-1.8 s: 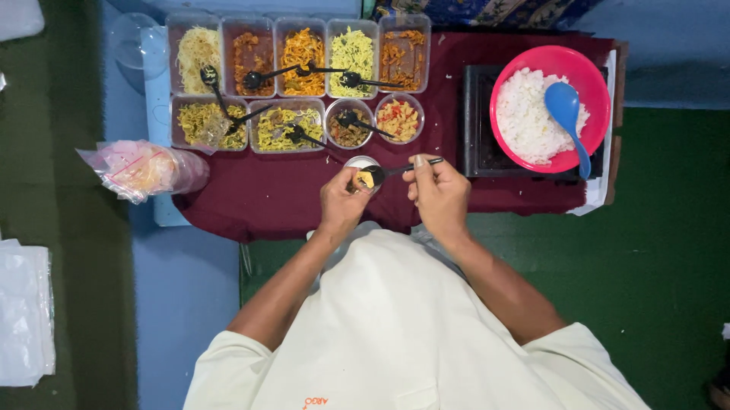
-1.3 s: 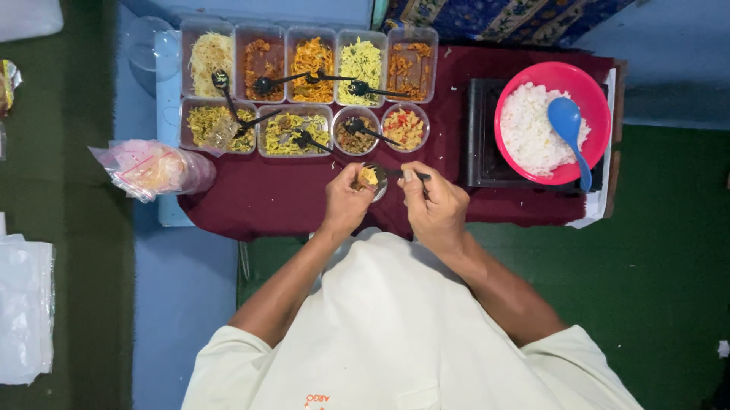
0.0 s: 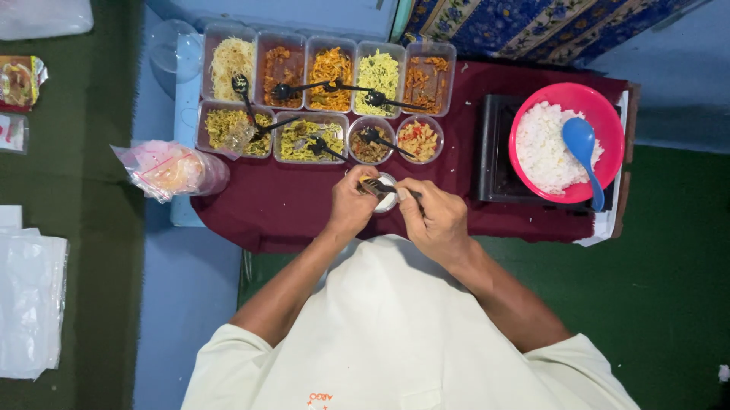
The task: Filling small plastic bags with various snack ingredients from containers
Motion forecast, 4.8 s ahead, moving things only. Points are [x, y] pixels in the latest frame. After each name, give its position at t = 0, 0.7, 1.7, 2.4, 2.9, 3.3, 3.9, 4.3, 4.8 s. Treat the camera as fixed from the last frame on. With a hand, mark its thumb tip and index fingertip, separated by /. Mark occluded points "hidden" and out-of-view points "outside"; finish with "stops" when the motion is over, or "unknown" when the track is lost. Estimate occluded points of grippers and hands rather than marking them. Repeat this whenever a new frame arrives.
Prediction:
black plastic spoon: [395, 190] [441, 136] [430, 151] stops
small clear zip bag with yellow snack: [365, 184] [344, 176] [340, 183] [340, 182] [335, 181] [332, 181] [342, 189] [343, 184] [343, 180]
left hand: [379, 191]/[376, 174] [366, 176]/[354, 167] [360, 183]/[349, 176] [356, 178]/[343, 171] [351, 187]/[341, 165] [351, 205]/[327, 159] [338, 176]/[338, 167] [335, 170]/[336, 163] [337, 170]/[336, 164]
right hand: [405, 189]/[397, 189] [462, 132]/[456, 130] [443, 161]/[441, 167] [349, 197]/[357, 190] [348, 190]/[348, 190] [349, 192]/[347, 189] [361, 179]/[355, 177] [362, 173]/[357, 170] [361, 169]/[357, 166]

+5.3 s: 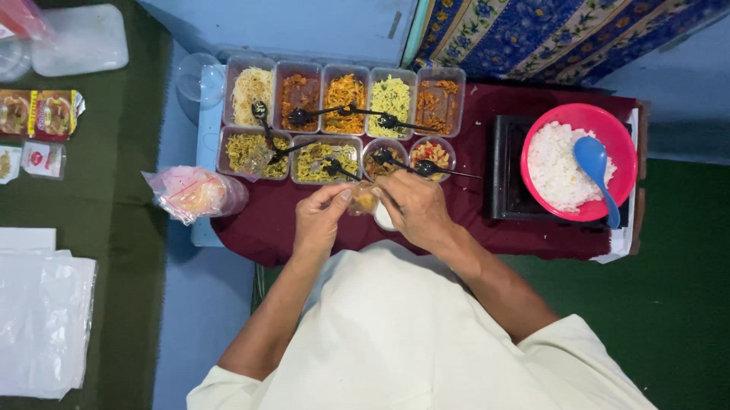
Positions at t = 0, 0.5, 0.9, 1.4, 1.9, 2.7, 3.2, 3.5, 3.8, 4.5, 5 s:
small clear zip bag with yellow snack: [363, 199] [355, 199] [355, 204] [354, 207] [351, 219] [342, 219] stops
left hand: [352, 191]/[354, 184] [340, 191]/[343, 185] [342, 195]/[345, 191] [343, 202]/[343, 197] [347, 211]/[348, 208] [336, 211]/[339, 207] [327, 217]/[319, 208] [320, 228]/[312, 222] [310, 237]/[313, 235] [195, 226]/[170, 229] [188, 205]/[171, 199]
right hand: [378, 189]/[372, 185] [373, 193]/[369, 185] [368, 192]/[362, 189] [367, 199]/[361, 198] [383, 207]/[379, 201] [389, 224]/[384, 217] outside [369, 365]/[378, 365] [312, 280]/[298, 277] [181, 188]/[173, 187] [181, 190]/[181, 189]

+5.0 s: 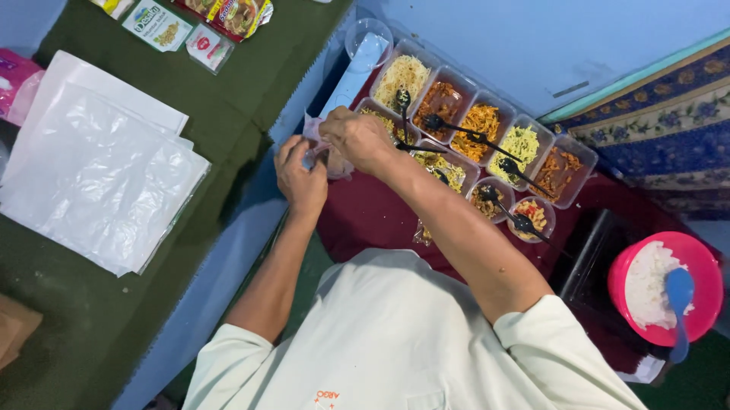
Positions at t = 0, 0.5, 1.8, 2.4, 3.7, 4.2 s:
small empty clear zip bag: hidden hidden hidden [362, 130] [446, 224] [480, 249]
left hand: [319, 155]/[311, 142] [312, 152]/[313, 141] [324, 146]/[322, 140] [325, 149]/[322, 139] [430, 239]/[423, 231] [462, 257]/[460, 259]
right hand: [323, 139]/[322, 137] [331, 139]/[327, 136] [336, 134]/[331, 126] [371, 116]/[366, 115] [484, 217]/[481, 213] [517, 252]/[515, 245]

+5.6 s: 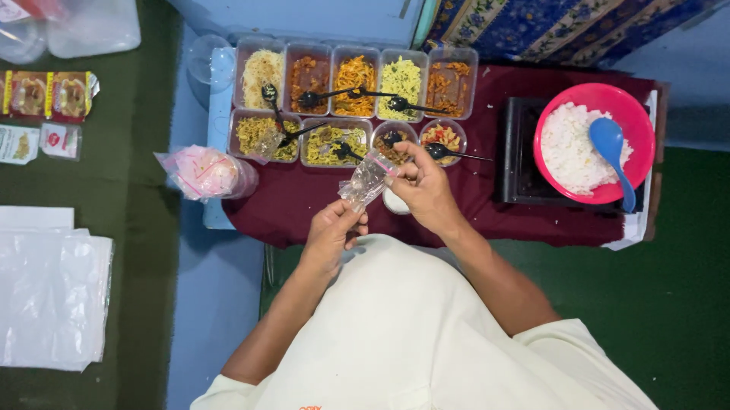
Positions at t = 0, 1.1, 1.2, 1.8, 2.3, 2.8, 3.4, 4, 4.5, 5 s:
small empty clear zip bag: [367, 180] [373, 195] [374, 198] [383, 193] [380, 185] [381, 174] [380, 165] [378, 176] [381, 184] [385, 187]
left hand: [361, 207]/[361, 214] [377, 195]/[377, 192] [379, 195]/[378, 192] [368, 187]/[362, 176] [375, 188]/[379, 186] [378, 181]/[381, 178] [379, 177]/[382, 177] [378, 183]/[381, 185] [383, 190]/[384, 194] [379, 197]/[378, 203]
right hand: [389, 182]/[397, 147] [382, 189]/[374, 179] [382, 186]/[375, 180] [389, 183]/[394, 188] [388, 182]/[393, 184] [380, 184]/[388, 179] [387, 180]/[385, 173] [391, 182]/[384, 180] [395, 179]/[392, 177] [393, 179]/[398, 182]

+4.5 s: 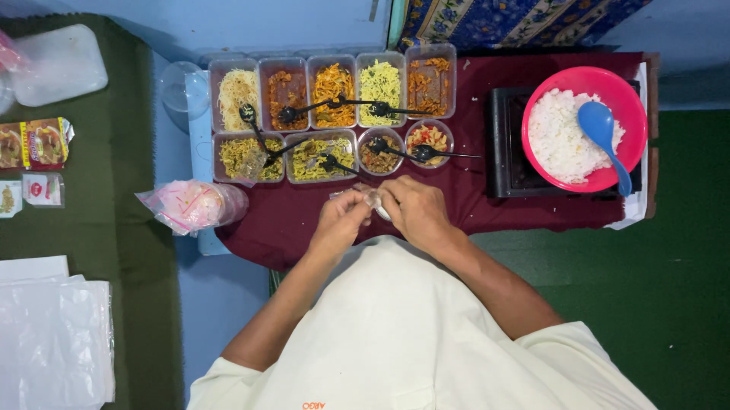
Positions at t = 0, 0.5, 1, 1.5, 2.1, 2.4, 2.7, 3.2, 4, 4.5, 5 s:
small empty clear zip bag: [370, 198] [374, 201] [379, 195] [376, 198] [368, 202] [364, 205] [363, 205] [357, 206] [354, 214] [335, 220] [292, 227]
left hand: [373, 203]/[374, 207] [370, 210]/[370, 216] [370, 201]/[368, 201] [393, 208]/[375, 166] [382, 204]/[373, 200] [377, 207]/[364, 213] [376, 210]/[364, 213] [373, 208]/[364, 209] [373, 225]/[366, 224] [359, 225]/[350, 226] [315, 221]/[306, 230]
right hand: [382, 193]/[380, 192] [381, 193]/[386, 195] [388, 185]/[389, 184] [384, 191]/[382, 189] [380, 194]/[374, 183] [365, 198]/[358, 187] [371, 200]/[366, 192] [378, 185]/[367, 169] [345, 234]/[340, 196] [331, 225]/[329, 194] [328, 116]/[327, 125]

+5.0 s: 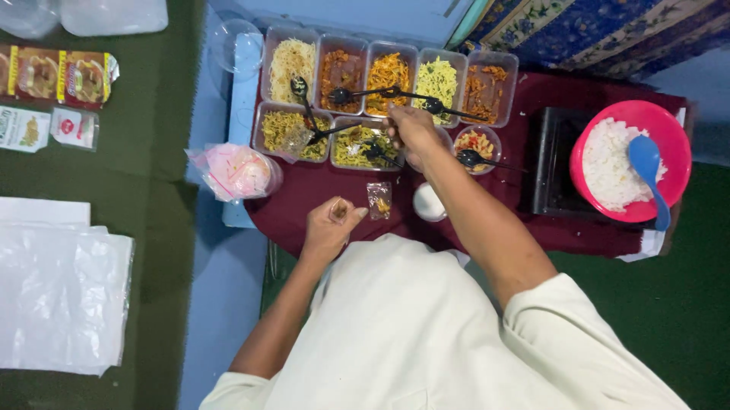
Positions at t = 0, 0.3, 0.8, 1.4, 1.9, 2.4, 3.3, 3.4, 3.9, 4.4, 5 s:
small empty clear zip bag: [339, 212] [311, 221] [303, 223] [308, 214] [314, 194] [325, 185] [324, 196] [325, 196] [322, 190] [323, 194] [317, 193]
black plastic spoon: [358, 93] [359, 96] [356, 91] [352, 93] [364, 68] [363, 54] [358, 50] [358, 52] [356, 58] [352, 60] [359, 68]
left hand: [364, 210]/[353, 217] [337, 216]/[327, 222] [330, 218]/[319, 224] [333, 213]/[323, 218] [339, 193]/[329, 198] [349, 183]/[337, 185] [346, 194]/[335, 195] [346, 196]/[336, 195] [344, 188]/[333, 191] [344, 192]/[333, 194] [339, 190]/[329, 194]
right hand: [392, 106]/[388, 115] [382, 92]/[377, 102] [374, 82]/[369, 89] [365, 80]/[369, 83] [376, 61]/[375, 54] [370, 51]/[367, 47] [368, 49]/[366, 44] [366, 50]/[363, 47] [366, 54]/[364, 50] [364, 55]/[363, 51] [379, 63]/[380, 61]

